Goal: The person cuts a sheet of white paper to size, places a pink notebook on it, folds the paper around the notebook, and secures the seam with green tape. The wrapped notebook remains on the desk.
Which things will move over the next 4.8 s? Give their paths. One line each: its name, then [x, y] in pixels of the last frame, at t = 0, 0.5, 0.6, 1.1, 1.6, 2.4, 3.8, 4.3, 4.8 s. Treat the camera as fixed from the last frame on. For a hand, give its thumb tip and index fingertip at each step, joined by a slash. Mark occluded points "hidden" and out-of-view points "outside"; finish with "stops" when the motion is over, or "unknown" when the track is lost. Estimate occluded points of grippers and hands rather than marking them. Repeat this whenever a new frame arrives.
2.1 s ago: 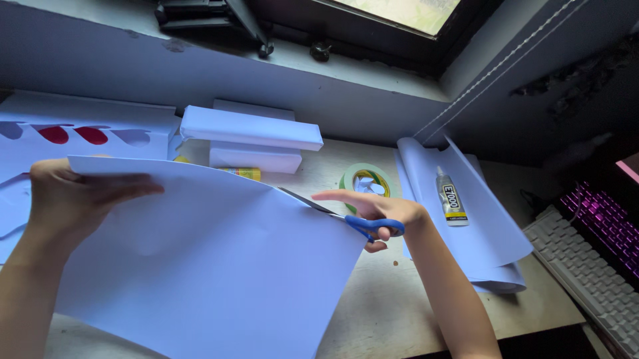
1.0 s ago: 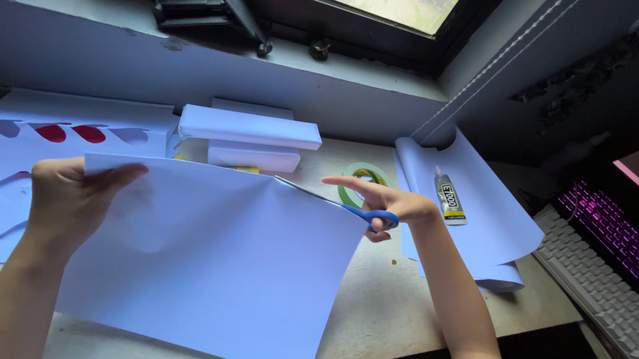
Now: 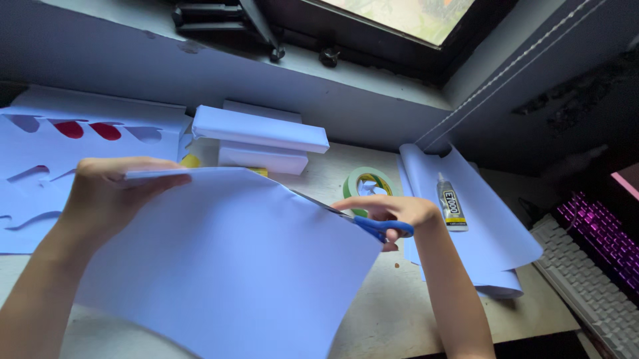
large white paper sheet: [225, 261] [224, 264] [223, 264] [216, 241] [246, 202] [219, 230] [212, 223] [219, 228] [221, 231]
blue-handled scissors: [357, 219] [337, 212] [334, 212] [345, 208] [340, 200] [337, 222] [337, 226] [338, 220] [333, 206]
left hand: [179, 183]/[177, 167] [176, 176]/[175, 166] [177, 177]/[177, 167] [157, 145]/[120, 122] [191, 126]/[157, 112] [213, 128]/[205, 89] [209, 161]/[232, 109] [214, 162]/[241, 107] [214, 165]/[237, 104]
right hand: [394, 235]/[327, 209] [376, 227]/[328, 208] [374, 225]/[328, 209] [374, 235]/[327, 198] [344, 242]/[334, 189] [351, 258]/[330, 216] [364, 248]/[330, 232] [365, 240]/[329, 220] [361, 228]/[326, 211]

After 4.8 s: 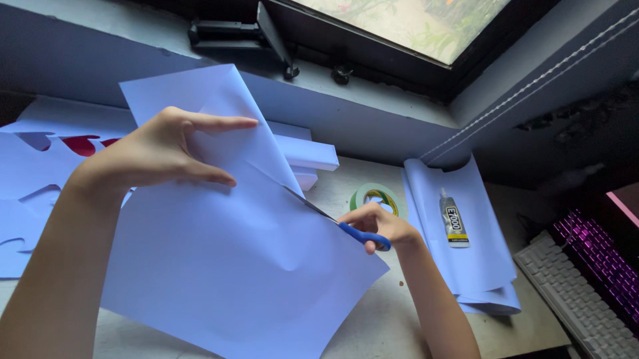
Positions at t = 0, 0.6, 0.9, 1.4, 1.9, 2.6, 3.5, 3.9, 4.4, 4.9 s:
large white paper sheet: [235, 254] [234, 258] [257, 267] [256, 269] [259, 272] [263, 277] [292, 293] [287, 292] [261, 276] [250, 265]
white paper offcut: hidden hidden hidden hidden hidden hidden hidden hidden [306, 155] [317, 170]
blue-handled scissors: [342, 225] [342, 226] [342, 224] [341, 223] [341, 223] [336, 223] [337, 225] [333, 225] [372, 214] [406, 189]
left hand: [230, 187]/[256, 125] [206, 169]/[228, 123] [232, 181]/[255, 131] [233, 182]/[252, 133] [246, 190]/[268, 140] [256, 196]/[282, 148] [278, 218]/[305, 171] [276, 221]/[306, 170] [261, 190]/[283, 135] [250, 180]/[261, 139]
right hand: [371, 251]/[334, 228] [368, 253]/[337, 227] [371, 252]/[334, 226] [366, 254]/[335, 226] [369, 253]/[336, 225] [360, 256]/[332, 227] [366, 254]/[331, 228] [359, 256]/[329, 230] [385, 245]/[363, 210] [418, 204]/[417, 184]

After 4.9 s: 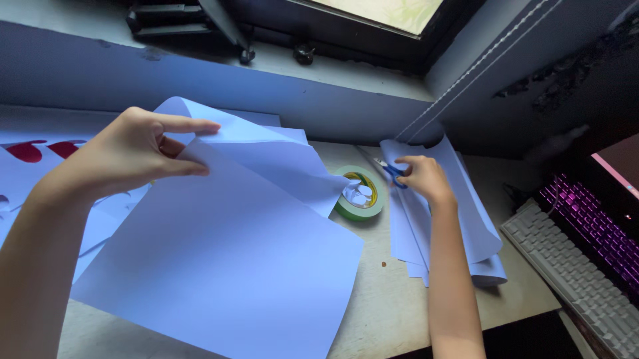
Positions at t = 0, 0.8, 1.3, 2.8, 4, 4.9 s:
large white paper sheet: [220, 259] [229, 260] [228, 259] [229, 267] [228, 270] [221, 269]
white paper offcut: [275, 155] [301, 150] [392, 189] [392, 190] [421, 191] [411, 190]
green tape roll: [357, 193] [357, 193] [357, 193] [357, 193] [357, 193] [349, 181]
left hand: [209, 173]/[217, 130] [220, 176]/[241, 119] [218, 179]/[241, 133] [221, 179]/[239, 138] [219, 178]/[241, 135] [210, 176]/[231, 133]
right hand: [400, 180]/[397, 161] [373, 144]/[367, 139] [425, 183]/[431, 179] [333, 195]/[330, 179] [379, 166]/[372, 157] [358, 167]/[365, 168]

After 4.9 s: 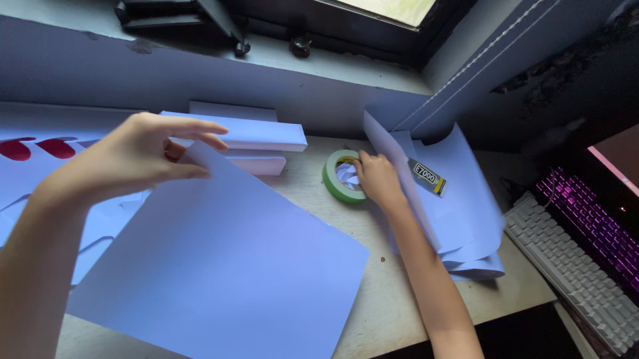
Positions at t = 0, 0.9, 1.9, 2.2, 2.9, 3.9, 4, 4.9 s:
large white paper sheet: [220, 267] [174, 259] [90, 270] [102, 279] [108, 280] [245, 270] [239, 273] [242, 276]
white paper offcut: [409, 184] [395, 191] stops
pink notebook: hidden [317, 266] [317, 266] [283, 245] [293, 252] [261, 258] [256, 261] [255, 269]
green tape roll: [347, 177] [313, 185] stops
left hand: [206, 173]/[227, 129] [112, 164]/[121, 147] [28, 185]/[37, 173] [30, 196]/[39, 184] [30, 212]/[40, 200] [166, 212]/[176, 196] [166, 216]/[176, 199] [168, 221]/[165, 204]
right hand: [356, 162]/[363, 163] [356, 192]/[357, 181] [283, 313]/[238, 217] [284, 280]/[247, 195] [282, 266]/[282, 218] [230, 232]/[247, 230] [223, 236]/[232, 237] [217, 237]/[224, 238]

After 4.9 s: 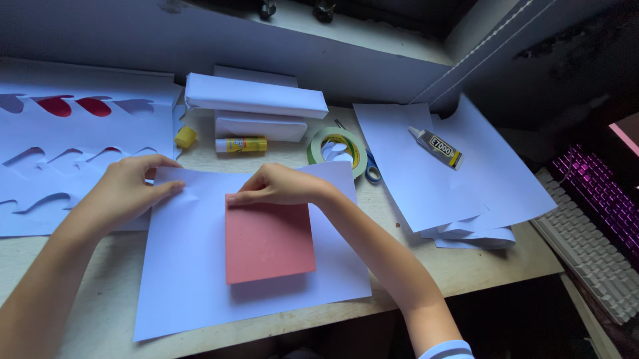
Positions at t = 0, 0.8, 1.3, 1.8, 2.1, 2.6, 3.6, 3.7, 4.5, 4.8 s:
large white paper sheet: [255, 244] [254, 249] [253, 250] [260, 230] [260, 231] [256, 232] [244, 233] [244, 233] [240, 235] [239, 237]
pink notebook: [269, 237] [270, 237] [270, 236] [275, 221] [275, 223] [277, 224] [258, 202] stops
left hand: [181, 185]/[179, 168] [234, 215]/[222, 179] [239, 292]/[262, 193] [243, 274]/[255, 175] [243, 278]/[255, 175] [247, 279]/[257, 176] [251, 281]/[254, 173] [254, 278]/[256, 173] [274, 255]/[288, 234] [273, 252]/[286, 236]
right hand: [231, 203]/[237, 205] [335, 197]/[355, 200] [337, 199]/[346, 169] [344, 180]/[352, 156] [342, 195]/[347, 151] [330, 182]/[344, 140] [294, 204]/[293, 191] [294, 206]/[294, 195] [330, 190]/[316, 184] [324, 197]/[313, 186]

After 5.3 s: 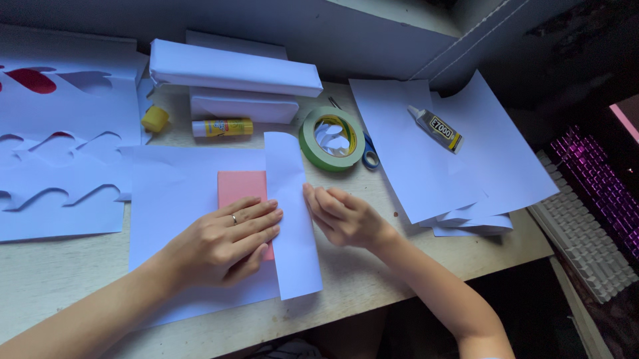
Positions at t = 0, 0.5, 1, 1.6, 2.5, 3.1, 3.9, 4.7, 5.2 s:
large white paper sheet: [222, 227] [221, 227] [221, 224] [223, 225] [221, 227] [221, 227] [218, 225] [214, 228] [260, 222]
left hand: [258, 243]/[273, 226] [258, 242]/[272, 226] [257, 242]/[271, 226] [258, 242]/[272, 226] [259, 240]/[271, 226] [258, 244]/[270, 227] [258, 243]/[270, 227] [147, 205]/[126, 217] [217, 198]/[195, 224]
right hand: [319, 198]/[309, 189] [325, 242]/[313, 234] [321, 254]/[307, 249] [319, 272]/[315, 268] [315, 174]/[316, 178] [294, 151]/[303, 172] [293, 165]/[297, 155] [292, 216]/[268, 191] [293, 215]/[268, 195]

